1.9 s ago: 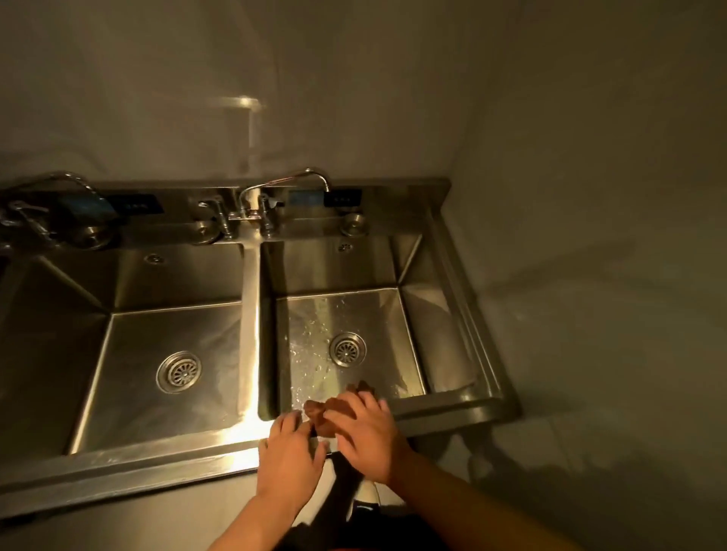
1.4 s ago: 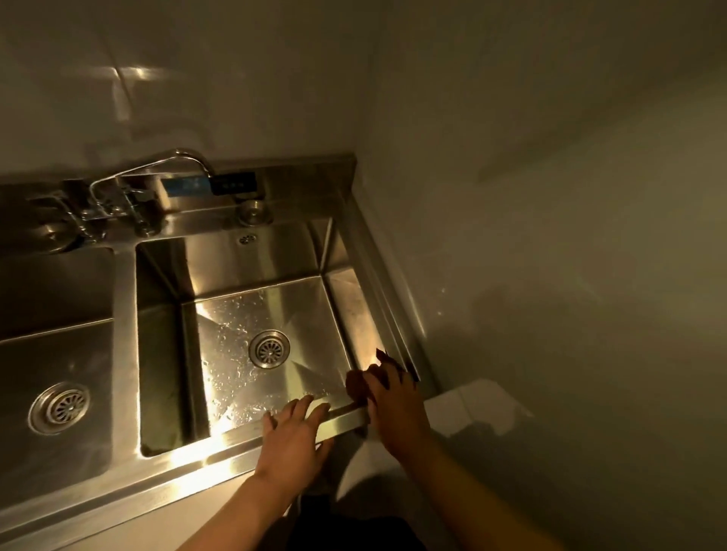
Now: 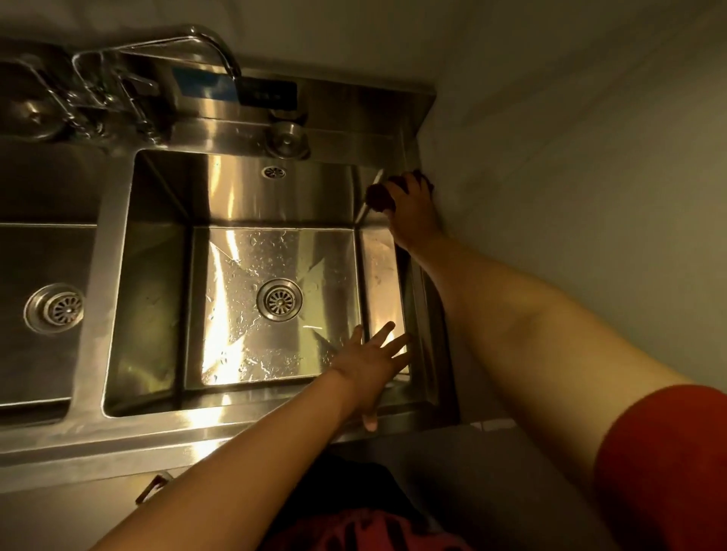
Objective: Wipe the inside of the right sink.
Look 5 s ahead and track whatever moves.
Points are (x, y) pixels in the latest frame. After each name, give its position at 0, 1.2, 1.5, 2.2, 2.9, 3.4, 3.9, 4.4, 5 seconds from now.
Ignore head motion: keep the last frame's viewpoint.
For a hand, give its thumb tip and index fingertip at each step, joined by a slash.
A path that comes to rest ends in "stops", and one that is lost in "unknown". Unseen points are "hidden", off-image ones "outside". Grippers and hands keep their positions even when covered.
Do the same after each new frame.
brown rag: (395, 191) (400, 368) (313, 381) (199, 365) (156, 230) (161, 261) (165, 290) (166, 238) (170, 294)
left hand: (370, 420)/(414, 346) (299, 416)/(299, 383) (170, 343)/(161, 304) (85, 243)/(103, 279) (90, 242)/(109, 275) (90, 243)/(114, 274) (89, 242)/(115, 272) (90, 242)/(117, 278) (153, 267)/(113, 221)
right hand: (390, 208)/(391, 180) (382, 398)/(393, 362) (295, 406)/(307, 369) (193, 367)/(205, 349) (150, 232)/(166, 217) unknown

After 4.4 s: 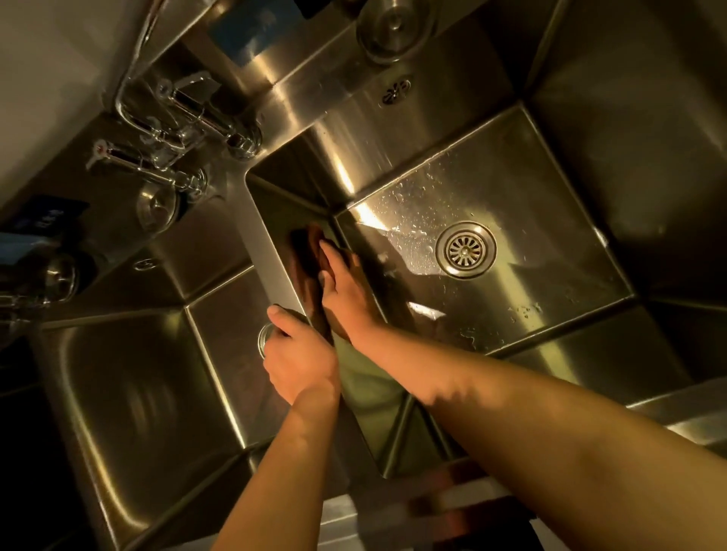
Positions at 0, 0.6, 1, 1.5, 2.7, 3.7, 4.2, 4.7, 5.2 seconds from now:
brown rag: (321, 252) (358, 307) (373, 390) (426, 408) (462, 394) (548, 95) (593, 226) (534, 213) (398, 191)
left hand: (266, 308)/(308, 325) (333, 303)/(270, 274) (318, 307)/(273, 271) (321, 307)/(267, 273) (328, 305)/(268, 273) stops
right hand: (325, 273)/(326, 243) (354, 321)/(361, 293) (366, 410)/(360, 362) (418, 425)/(402, 397) (474, 407)/(449, 395) (577, 131)/(542, 121) (639, 271)/(613, 258) (568, 248)/(549, 243) (417, 200)/(391, 181)

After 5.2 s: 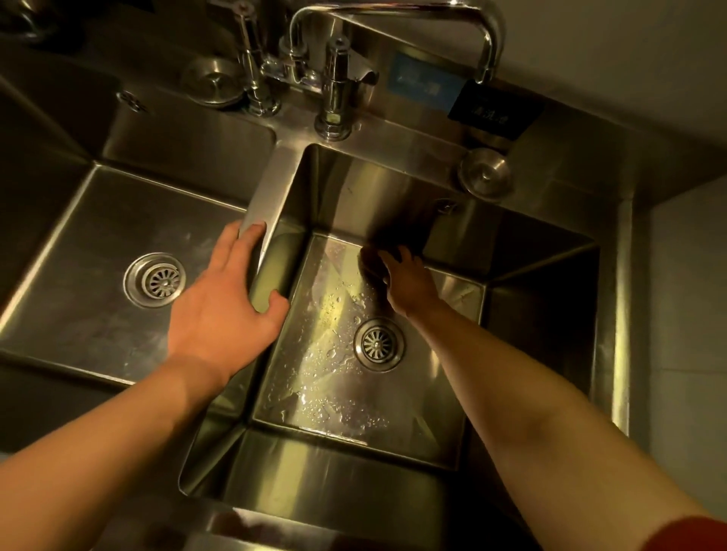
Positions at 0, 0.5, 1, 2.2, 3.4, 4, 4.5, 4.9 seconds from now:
brown rag: (382, 264) (370, 277) (305, 392) (330, 310) (442, 341) (295, 363) (338, 279) (459, 312)
left hand: (280, 294)/(260, 224) (282, 298)/(264, 225) (281, 296)/(263, 223) (284, 293)/(264, 223) (289, 309)/(284, 238) (279, 303)/(279, 241) (277, 308)/(284, 252) (280, 308)/(282, 254)
right hand: (389, 282)/(383, 252) (345, 297)/(358, 266) (321, 422)/(304, 392) (300, 358)/(313, 310) (418, 388)/(429, 352) (316, 415)/(293, 388) (344, 325)/(330, 292) (440, 346)/(453, 317)

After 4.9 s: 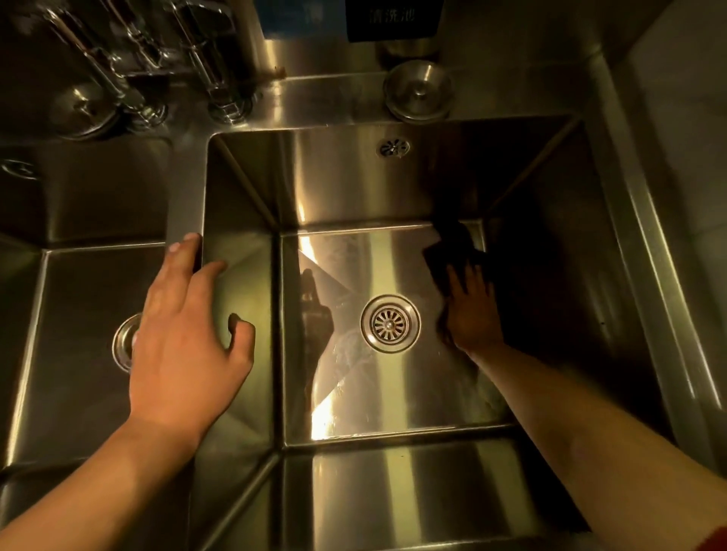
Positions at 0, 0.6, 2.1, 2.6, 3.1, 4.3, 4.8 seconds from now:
brown rag: (457, 259) (321, 371) (306, 320) (409, 240) (410, 316) (407, 335) (457, 260)
left hand: (242, 324)/(221, 265) (242, 323)/(227, 268) (241, 321)/(229, 272) stops
right hand: (450, 301)/(453, 267) (361, 408)/(321, 390) (330, 366)/(305, 342) (402, 262)/(405, 241) (418, 370)/(403, 336) (436, 372)/(413, 346) (458, 302)/(458, 272)

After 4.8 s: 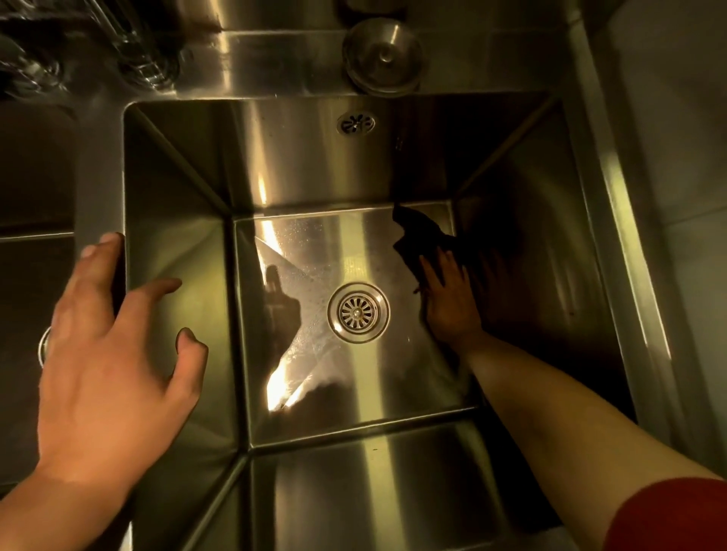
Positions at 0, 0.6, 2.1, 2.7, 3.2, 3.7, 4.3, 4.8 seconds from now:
brown rag: (427, 244) (320, 234) (257, 318) (300, 224) (428, 229) (280, 371) (417, 234) (256, 329)
left hand: (187, 331)/(171, 278) (194, 335)/(166, 275) (204, 339)/(184, 290) (202, 341)/(182, 294) stops
right hand: (429, 288)/(429, 257) (313, 285)/(311, 240) (292, 371)/(260, 341) (323, 261)/(302, 226) (402, 253)/(421, 228) (316, 400)/(273, 385) (394, 268)/(410, 238) (284, 379)/(261, 360)

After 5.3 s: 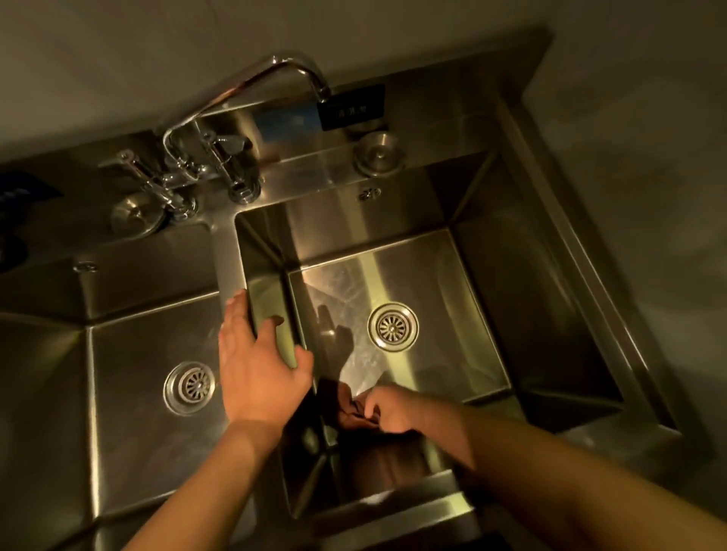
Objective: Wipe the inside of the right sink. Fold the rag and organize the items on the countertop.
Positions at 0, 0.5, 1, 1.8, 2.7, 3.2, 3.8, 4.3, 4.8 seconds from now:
brown rag: (348, 409) (343, 403) (354, 297) (395, 377) (408, 373) (502, 436) (220, 508) hidden hidden
left hand: (298, 350)/(279, 329) (299, 345)/(279, 331) (299, 344)/(281, 327) (296, 345)/(276, 326) (300, 350)/(280, 330) (295, 386)/(287, 352) unknown
right hand: (384, 424)/(373, 423) (363, 437)/(338, 412) (354, 311)/(335, 297) (424, 406)/(413, 404) (427, 390)/(402, 338) (519, 467)/(512, 386) (255, 546)/(176, 382) unknown

